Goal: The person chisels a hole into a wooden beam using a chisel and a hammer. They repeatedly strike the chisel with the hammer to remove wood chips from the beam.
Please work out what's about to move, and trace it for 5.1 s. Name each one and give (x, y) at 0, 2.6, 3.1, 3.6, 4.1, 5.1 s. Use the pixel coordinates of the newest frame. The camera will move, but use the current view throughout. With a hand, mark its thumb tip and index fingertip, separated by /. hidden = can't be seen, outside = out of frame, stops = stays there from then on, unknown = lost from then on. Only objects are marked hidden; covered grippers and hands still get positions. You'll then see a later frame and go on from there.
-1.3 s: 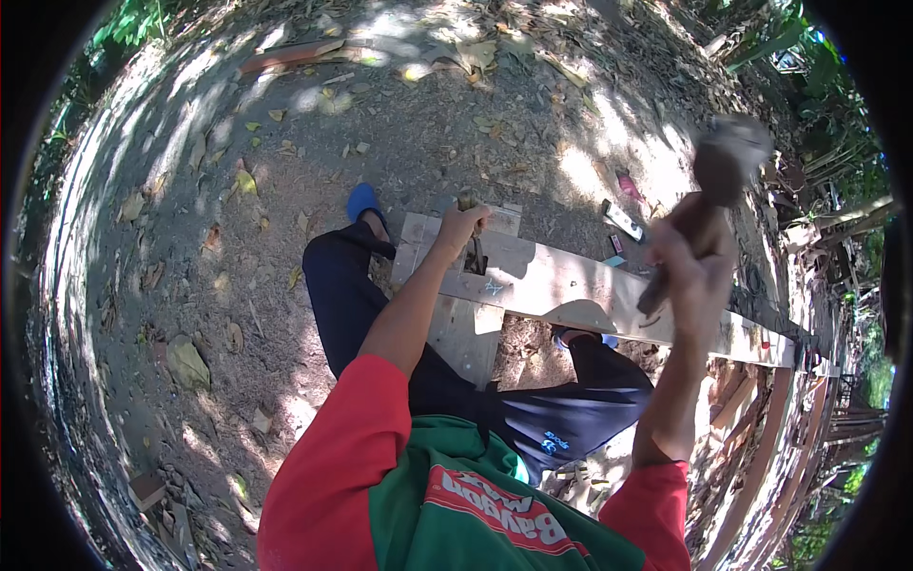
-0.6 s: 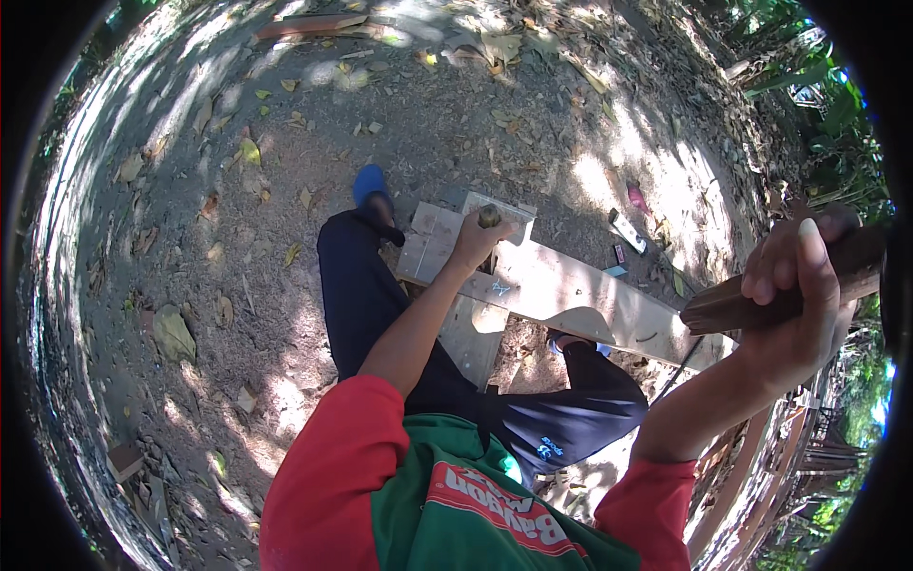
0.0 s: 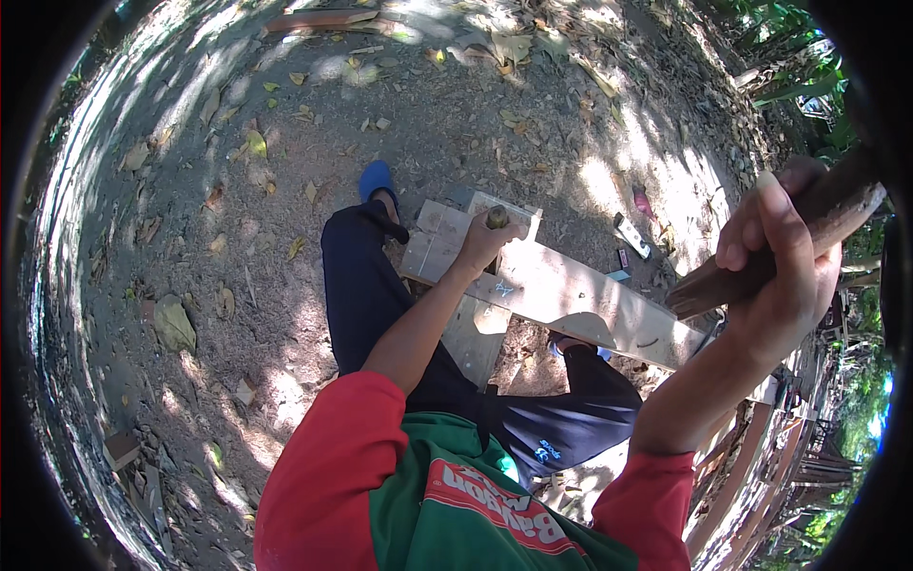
wood chisel: (496, 223) (531, 244) (516, 207) (531, 273) (514, 283) (494, 219)
wooden-handled hammer: (806, 221) hidden (557, 342) (546, 352) (546, 359) (551, 370)
left hand: (521, 230)/(513, 233) (552, 253)/(539, 249) (540, 221)/(527, 220) (566, 286)/(565, 275) (530, 323)/(538, 318) (514, 212)/(505, 215)

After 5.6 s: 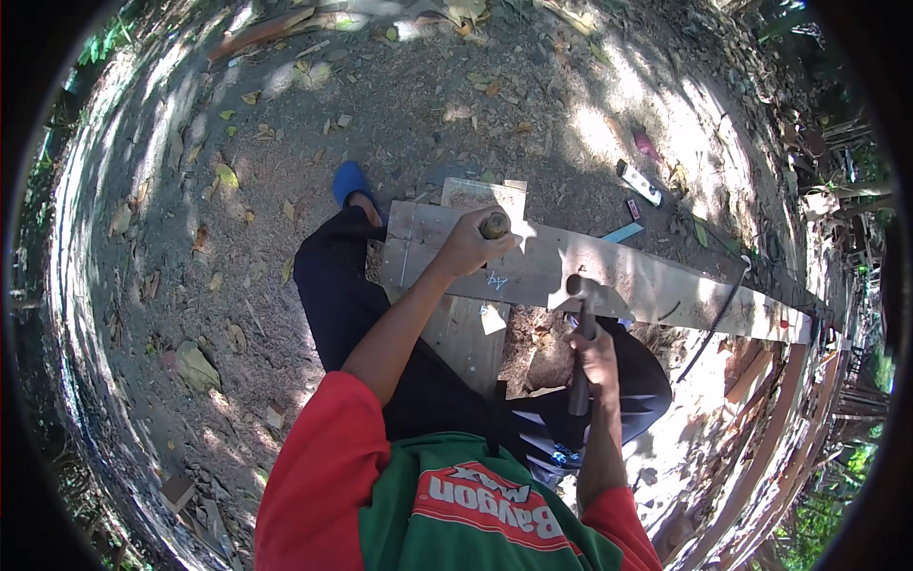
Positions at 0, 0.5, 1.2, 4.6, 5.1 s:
wood chisel: (492, 230) (504, 237) (502, 228) (509, 243) (506, 243)
wooden-handled hammer: (585, 331) hidden hidden hidden (575, 306)
left hand: (516, 238)/(500, 239) (525, 252)/(511, 243) (529, 250)/(519, 233) (539, 251)/(518, 248) (534, 255)/(519, 250)

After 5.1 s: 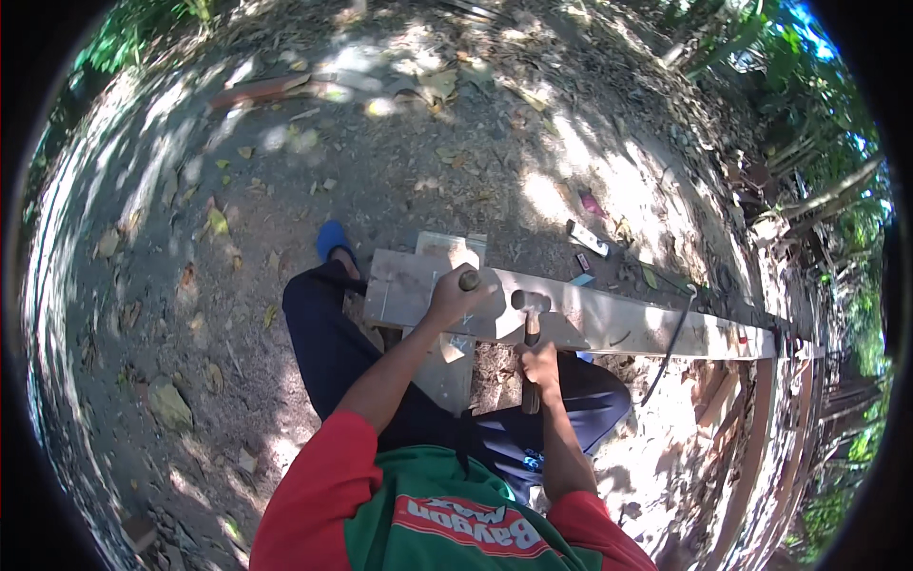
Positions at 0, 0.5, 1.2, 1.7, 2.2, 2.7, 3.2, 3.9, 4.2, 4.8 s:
wood chisel: (466, 283) (432, 254) (406, 210) (422, 253) (437, 287) (451, 270) (459, 282) (468, 288) (452, 270) (438, 245)
wooden-handled hammer: (531, 335) (500, 353) (514, 362) (520, 376) (520, 370) (713, 255) (557, 277) (531, 336) (518, 366) (521, 369)
left hand: (491, 291)/(478, 288) (455, 243)/(452, 246) (421, 198)/(409, 201) (429, 239)/(421, 240) (463, 291)/(451, 293) (475, 282)/(463, 283) (475, 296)/(473, 288) (480, 299)/(470, 297) (472, 279)/(461, 282) (450, 227)/(446, 227)
right hand: (514, 349)/(525, 349) (490, 374)/(499, 369) (500, 373)/(515, 369) (508, 386)/(520, 384) (511, 379)/(520, 378) (662, 248)/(673, 239) (539, 302)/(545, 289) (515, 350)/(516, 350) (510, 373)/(516, 380) (506, 379)/(516, 373)

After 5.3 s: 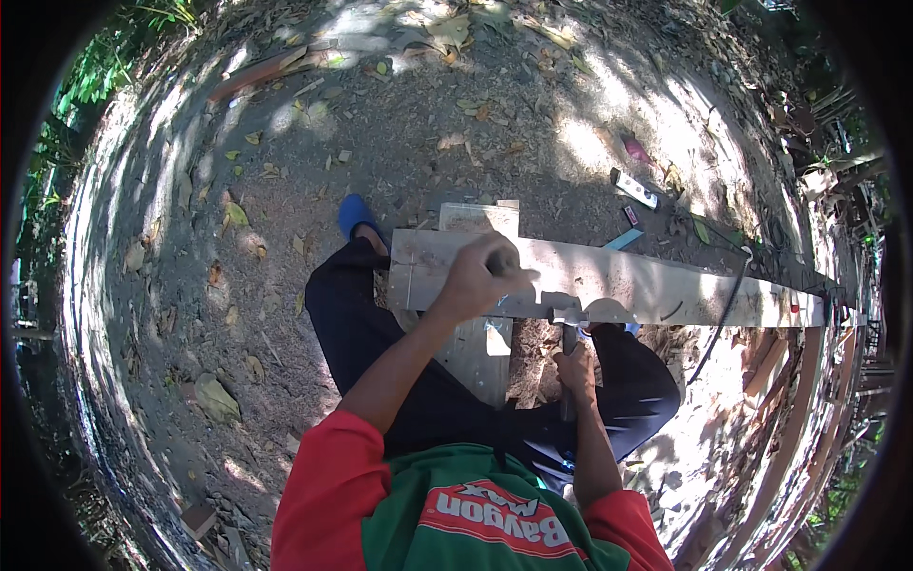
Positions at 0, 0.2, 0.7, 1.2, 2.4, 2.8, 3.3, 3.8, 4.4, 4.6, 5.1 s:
wood chisel: (498, 264) (513, 315) (495, 296) (490, 293) (489, 291) (482, 289) stops
wooden-handled hammer: (569, 341) (572, 347) (575, 355) stops
left hand: (530, 279)/(507, 268) (545, 341)/(536, 323) (530, 330)/(521, 320) (518, 326)/(514, 308) (514, 325)/(510, 306) (510, 323)/(505, 303) stops
right hand: (556, 355)/(568, 352) (560, 359)/(572, 361) (559, 362)/(571, 366) stops

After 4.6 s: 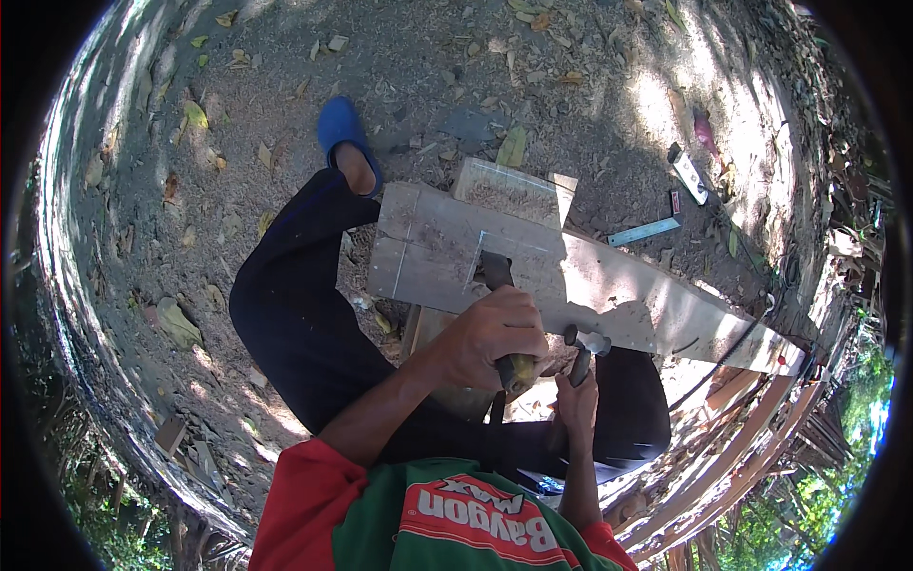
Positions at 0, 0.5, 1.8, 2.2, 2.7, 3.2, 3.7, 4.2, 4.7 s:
wood chisel: (505, 320) (507, 319) (507, 315) (508, 312) (509, 311) (513, 308) (537, 259) (525, 240) (549, 253)
wooden-handled hammer: (579, 370) (580, 369) (584, 368) (624, 412) (571, 425) (556, 374) (722, 520) (596, 324) hidden
left hand: (530, 380)/(531, 356) (534, 384)/(535, 352) (535, 375)/(536, 350) (532, 376)/(538, 349) (534, 377)/(543, 351) (536, 357)/(545, 332) (568, 290)/(544, 272) (550, 268)/(546, 251) (560, 279)/(542, 261)
right hand: (560, 375)/(568, 376) (562, 375)/(567, 382) (565, 378)/(571, 379) (573, 401)/(595, 388) (541, 416)/(560, 401) (539, 385)/(560, 371) (657, 514)/(677, 496) (572, 347)/(583, 323) (783, 508)/(824, 464)

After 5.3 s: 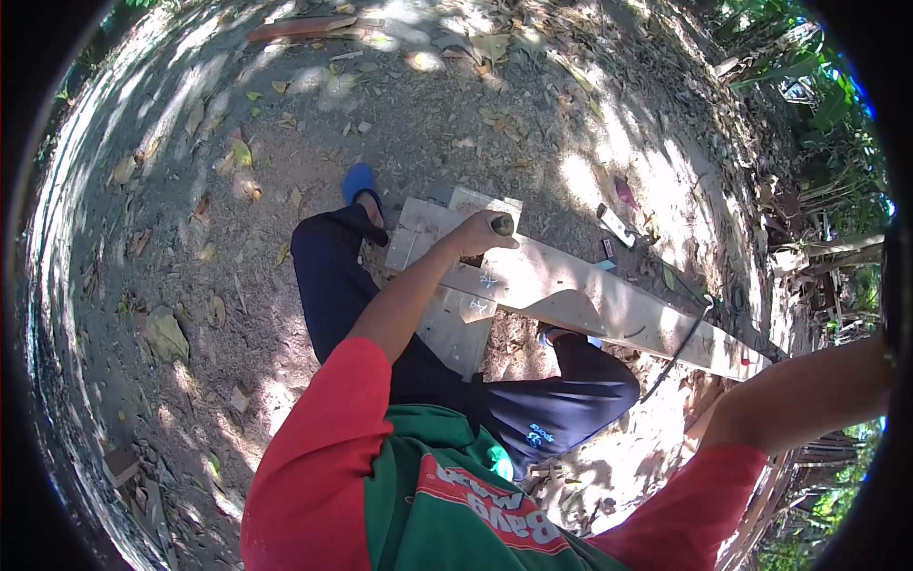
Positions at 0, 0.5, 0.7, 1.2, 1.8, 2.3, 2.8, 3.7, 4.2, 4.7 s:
wood chisel: (498, 230) (496, 230) (493, 232) (479, 248) (512, 293) (502, 254) (491, 231) (471, 246) (483, 237) (481, 242)
wooden-handled hammer: (640, 279) (551, 302) (536, 329) (530, 335) (533, 349) (542, 337) (563, 256) (499, 262) (523, 323) (517, 331)
left hand: (517, 247)/(501, 239) (517, 237)/(511, 235) (521, 224)/(501, 237) (501, 255)/(487, 255) (525, 314)/(533, 298) (524, 266)/(515, 254) (502, 248)/(499, 238) (492, 253)/(490, 241) (494, 186)/(496, 204) (502, 259)/(487, 253)
right hand: (850, 266)/(852, 248) (535, 320)/(538, 321) (529, 333)/(530, 341) (518, 342)/(526, 350) (523, 348)/(531, 349) (529, 345)/(536, 348) (536, 267)/(546, 262) (519, 270)/(532, 248) (515, 335)/(523, 338) (505, 341)/(520, 338)

